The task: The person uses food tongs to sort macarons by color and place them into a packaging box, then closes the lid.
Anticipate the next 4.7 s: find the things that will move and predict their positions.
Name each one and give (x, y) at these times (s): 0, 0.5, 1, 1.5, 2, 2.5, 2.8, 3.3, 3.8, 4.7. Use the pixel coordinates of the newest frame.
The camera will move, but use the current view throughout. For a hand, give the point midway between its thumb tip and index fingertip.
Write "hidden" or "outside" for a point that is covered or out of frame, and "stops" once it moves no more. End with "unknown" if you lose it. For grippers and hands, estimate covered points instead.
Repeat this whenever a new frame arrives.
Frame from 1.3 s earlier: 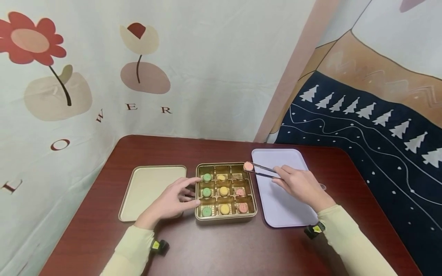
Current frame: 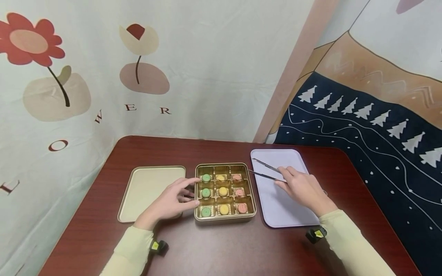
metal food tongs: (278, 175) (300, 176) (325, 181) (338, 186) (343, 191) (345, 195) (346, 194) (361, 207) stops
left hand: (194, 191) (194, 191) (194, 191) (194, 191) (194, 191) (194, 191) (194, 191) (194, 190) (194, 189) (148, 179)
right hand: (271, 177) (298, 179) (324, 189) (339, 198) (343, 204) (343, 205) (345, 203) (343, 193) (320, 178) (242, 168)

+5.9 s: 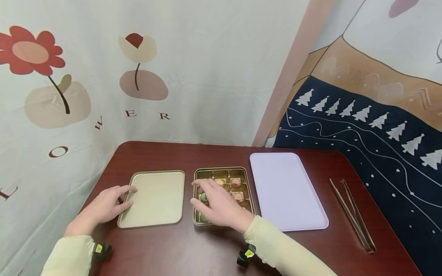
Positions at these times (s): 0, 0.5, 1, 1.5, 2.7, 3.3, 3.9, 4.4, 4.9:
square gold tin lid: (153, 198) (151, 201) (149, 201) (145, 198) (158, 193) (176, 191) (200, 191) (217, 190) (222, 189)
left hand: (128, 198) (122, 198) (121, 197) (114, 192) (123, 187) (140, 187) (164, 187) (182, 187) (188, 187)
right hand: (186, 192) (184, 193) (182, 193) (181, 193) (184, 186) (199, 183) (222, 182) (238, 183) (244, 181)

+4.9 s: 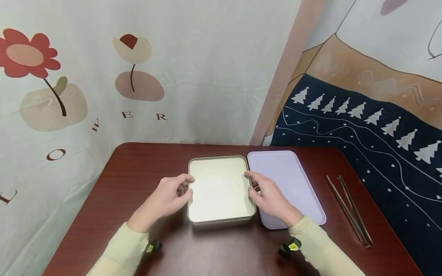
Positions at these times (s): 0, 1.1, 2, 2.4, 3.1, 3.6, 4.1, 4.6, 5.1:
square gold tin lid: (220, 189) (225, 176) (222, 180) (221, 188) (222, 193) stops
left hand: (186, 187) (185, 183) (188, 180) (188, 184) (189, 188) (187, 188) (187, 184) (205, 176) (206, 181)
right hand: (242, 180) (243, 180) (242, 175) (241, 183) (240, 188) (241, 189) (241, 183) (227, 172) (224, 176)

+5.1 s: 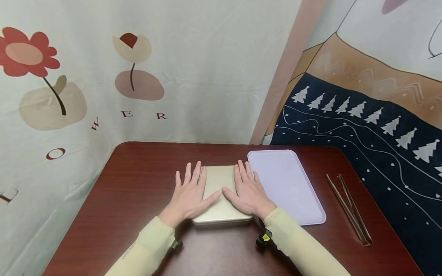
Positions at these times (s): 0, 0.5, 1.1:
left hand: (206, 180) (204, 180) (202, 194)
right hand: (224, 175) (224, 176) (225, 192)

